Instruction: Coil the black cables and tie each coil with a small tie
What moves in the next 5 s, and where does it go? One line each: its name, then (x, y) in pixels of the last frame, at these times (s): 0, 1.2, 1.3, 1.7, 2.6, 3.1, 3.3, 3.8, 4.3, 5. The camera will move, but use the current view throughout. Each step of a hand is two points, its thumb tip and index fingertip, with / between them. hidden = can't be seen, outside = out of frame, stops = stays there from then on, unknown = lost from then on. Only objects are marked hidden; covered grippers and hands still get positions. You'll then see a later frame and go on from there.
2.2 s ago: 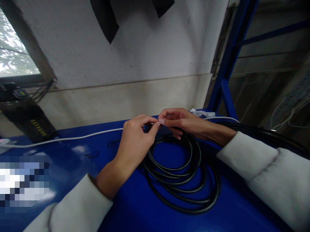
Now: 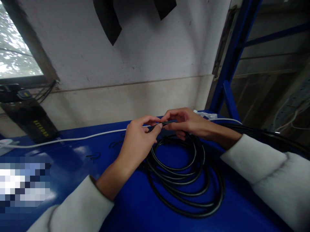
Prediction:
left hand: (163, 125)/(165, 122) (162, 126)/(168, 127) (164, 126)/(170, 125) (164, 126)/(171, 126) (162, 124)/(167, 128) (160, 122)/(163, 126) (161, 122)/(163, 125) (162, 124)/(163, 125) (165, 124)/(163, 122) (163, 125)/(163, 127)
right hand: (162, 128)/(162, 125) (161, 130)/(160, 129) (161, 130)/(160, 129) (161, 131)/(160, 129) (161, 130)/(160, 131) (161, 130)/(159, 129) (161, 129)/(160, 128) (161, 129)/(159, 127) (161, 131)/(161, 130) (161, 132)/(161, 132)

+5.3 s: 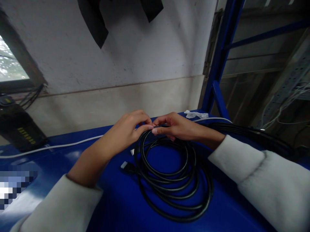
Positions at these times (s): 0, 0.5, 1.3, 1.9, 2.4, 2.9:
left hand: (153, 125)/(153, 129) (151, 124)/(151, 128) (151, 125)/(151, 129) (152, 125)/(150, 129) (155, 129)/(157, 130) (116, 144)/(123, 140)

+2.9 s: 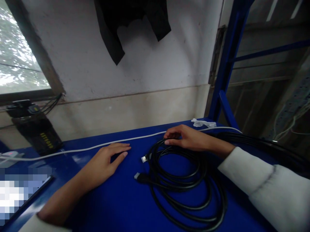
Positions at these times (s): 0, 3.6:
left hand: (128, 152)/(133, 147) (81, 135)/(86, 129)

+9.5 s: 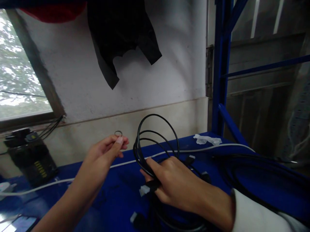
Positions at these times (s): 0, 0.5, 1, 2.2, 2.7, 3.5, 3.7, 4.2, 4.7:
black cable with connectors: (158, 158) (152, 169) (162, 179) (170, 184) (171, 192) (173, 200) stops
small black twist tie: (118, 133) (130, 142) (134, 144) (142, 155) (143, 155) (148, 156) (150, 153) (151, 153) (154, 151)
left hand: (126, 141)/(126, 144) (135, 149)/(137, 148) (137, 147)/(136, 150) (147, 154)/(146, 158) (145, 154)/(146, 157) (150, 156)/(153, 157) (152, 154)/(155, 154) (152, 155)/(160, 158) (154, 155)/(162, 152)

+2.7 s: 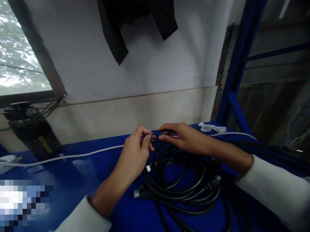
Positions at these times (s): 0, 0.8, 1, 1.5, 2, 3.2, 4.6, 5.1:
black cable with connectors: (178, 169) (179, 175) (179, 174) (180, 174) stops
small black twist tie: (151, 135) (156, 136) (157, 133) (159, 133) (163, 131) (163, 130) (161, 132) (160, 132)
left hand: (153, 134)/(154, 137) (158, 136)/(161, 137) (160, 134)/(163, 135) (160, 135)/(168, 139) (163, 135)/(171, 133) (164, 133)/(170, 131) (161, 132)/(165, 134) (160, 133)/(164, 135)
right hand: (159, 137)/(157, 134) (164, 139)/(159, 141) (165, 139)/(158, 138) (162, 137)/(159, 137) (165, 132)/(163, 136) (165, 132)/(164, 137) (163, 144)/(156, 136) (162, 139)/(156, 137)

